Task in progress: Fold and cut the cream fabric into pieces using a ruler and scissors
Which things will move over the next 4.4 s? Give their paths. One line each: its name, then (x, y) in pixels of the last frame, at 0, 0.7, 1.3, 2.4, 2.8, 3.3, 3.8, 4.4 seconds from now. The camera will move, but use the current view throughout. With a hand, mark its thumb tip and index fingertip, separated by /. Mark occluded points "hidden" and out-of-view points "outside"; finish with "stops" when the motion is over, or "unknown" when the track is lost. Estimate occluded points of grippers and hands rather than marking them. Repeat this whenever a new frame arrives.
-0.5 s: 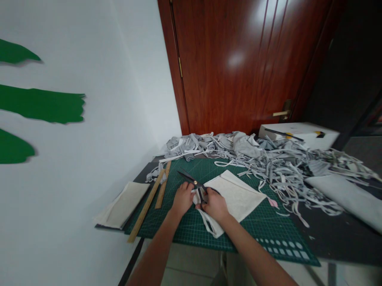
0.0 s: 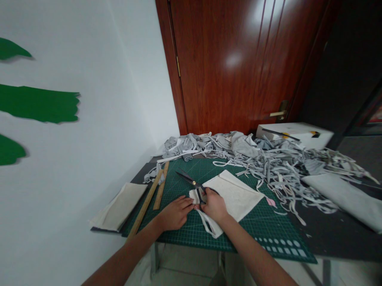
black tailor scissors: (196, 185) (196, 190) (211, 193) (219, 228) (222, 243) (220, 244) (221, 240) (214, 234)
left hand: (185, 217)/(197, 208) (191, 224)/(199, 209) (190, 233)/(201, 216) stops
right hand: (199, 205)/(204, 196) (202, 210)/(205, 201) (211, 211)/(215, 215) unknown

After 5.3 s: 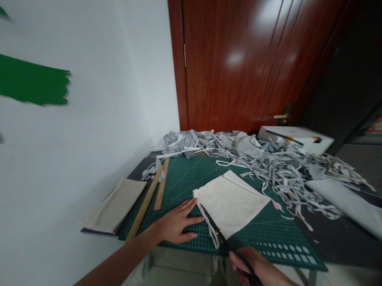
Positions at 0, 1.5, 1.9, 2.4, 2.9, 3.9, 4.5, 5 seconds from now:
black tailor scissors: (224, 240) (214, 228) (211, 223) (210, 222) (209, 219) (208, 216) (207, 216) (238, 198)
right hand: (229, 251)/(236, 271) (215, 236)/(224, 249) (214, 228)/(220, 245) (209, 230)/(219, 245) (212, 225)/(219, 242) (208, 219)/(216, 236) (204, 218)/(213, 234) (233, 218)/(242, 224)

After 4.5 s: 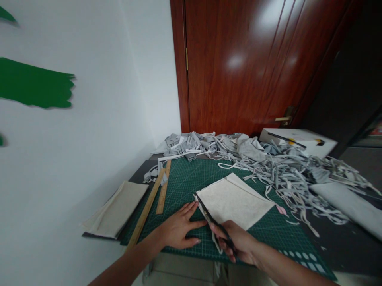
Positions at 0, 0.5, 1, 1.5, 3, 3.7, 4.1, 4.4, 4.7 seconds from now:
black tailor scissors: (211, 220) (242, 202) (280, 213) (312, 222) (287, 205) stops
cream fabric piece: (233, 203) (233, 203) (233, 203) (235, 202) (224, 213) (228, 219) (227, 220) (229, 219) (224, 217)
left hand: (196, 243)/(208, 224) (198, 223)/(205, 213) (227, 164)/(225, 166) (247, 210)/(240, 194) (193, 209)/(189, 206) (192, 211)/(189, 213) (185, 211)/(181, 212) (222, 223)/(227, 214) (246, 241)/(247, 220)
right hand: (208, 222)/(217, 239) (239, 223)/(247, 230) unknown

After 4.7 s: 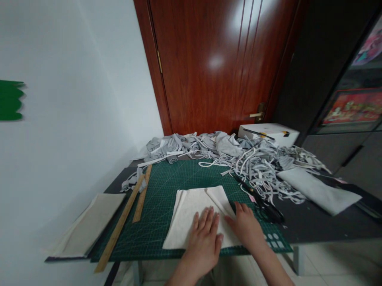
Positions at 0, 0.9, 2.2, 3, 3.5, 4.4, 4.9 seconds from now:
cream fabric piece: (200, 217) (209, 217) (208, 213) (200, 219) (198, 217) (196, 218) (198, 221)
left hand: (220, 236)/(221, 216) (199, 214)/(201, 205) (182, 197)/(181, 191) (183, 184)/(181, 182) (192, 178)/(195, 177) (205, 190)/(198, 179) (202, 191)/(194, 182)
right hand: (230, 214)/(235, 203) (223, 196)/(223, 189) (230, 192)/(227, 185) (232, 207)/(226, 201) (224, 234)/(219, 234) (209, 200)/(209, 198) (193, 176)/(195, 174)

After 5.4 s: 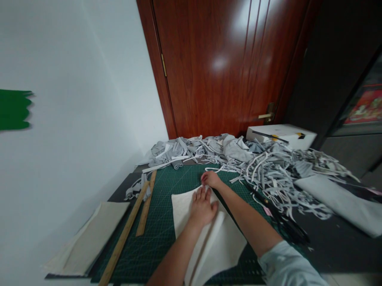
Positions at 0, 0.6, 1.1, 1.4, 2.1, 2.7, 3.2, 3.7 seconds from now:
cream fabric piece: (207, 234) (206, 234) (205, 234) (205, 235) (208, 225) (209, 225) (209, 221) (207, 222)
left hand: (215, 202)/(210, 190) (218, 203)/(212, 189) (219, 203)/(213, 188) (220, 203)/(213, 188) (223, 200)/(218, 185) (222, 199)/(218, 184) (223, 196)/(216, 183) (221, 196)/(217, 183)

